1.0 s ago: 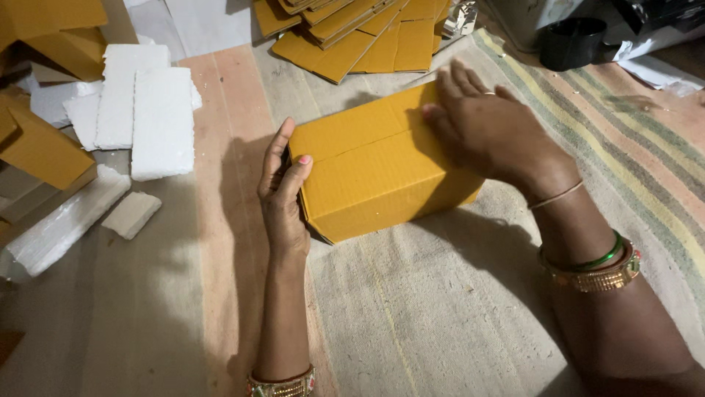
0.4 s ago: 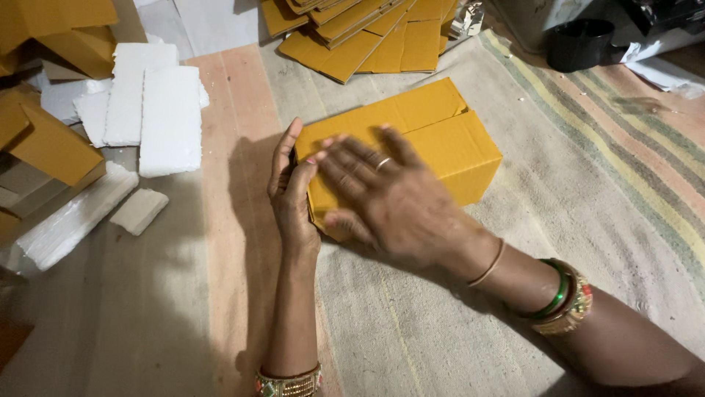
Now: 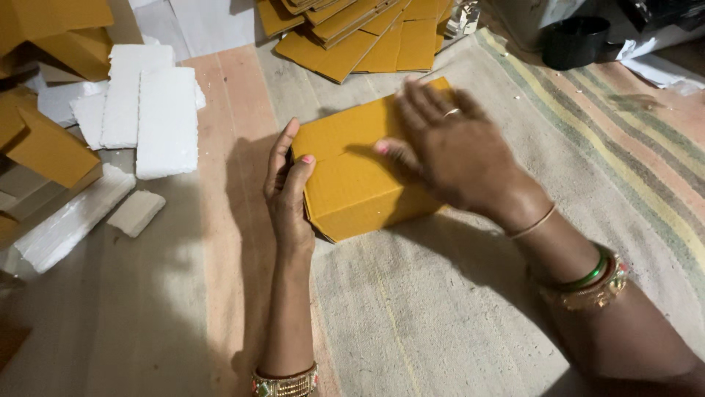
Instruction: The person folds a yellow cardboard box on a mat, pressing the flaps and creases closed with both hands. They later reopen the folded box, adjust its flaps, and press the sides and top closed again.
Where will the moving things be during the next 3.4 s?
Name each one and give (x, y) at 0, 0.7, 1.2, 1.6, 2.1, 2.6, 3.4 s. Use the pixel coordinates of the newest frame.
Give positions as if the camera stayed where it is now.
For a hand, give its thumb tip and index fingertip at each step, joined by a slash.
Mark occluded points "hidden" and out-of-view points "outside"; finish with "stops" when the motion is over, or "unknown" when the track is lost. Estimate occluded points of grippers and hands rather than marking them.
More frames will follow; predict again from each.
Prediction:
left hand: (306, 159)/(295, 124) (302, 161)/(293, 127) (303, 166)/(293, 127) (305, 172)/(292, 126) (308, 171)/(292, 124) (305, 171)/(297, 123) (306, 177)/(285, 134)
right hand: (376, 152)/(394, 90) (330, 212)/(333, 144) (385, 144)/(392, 140) (387, 152)/(410, 148) (439, 100)/(431, 84) (399, 126)/(401, 107) (438, 119)/(430, 94)

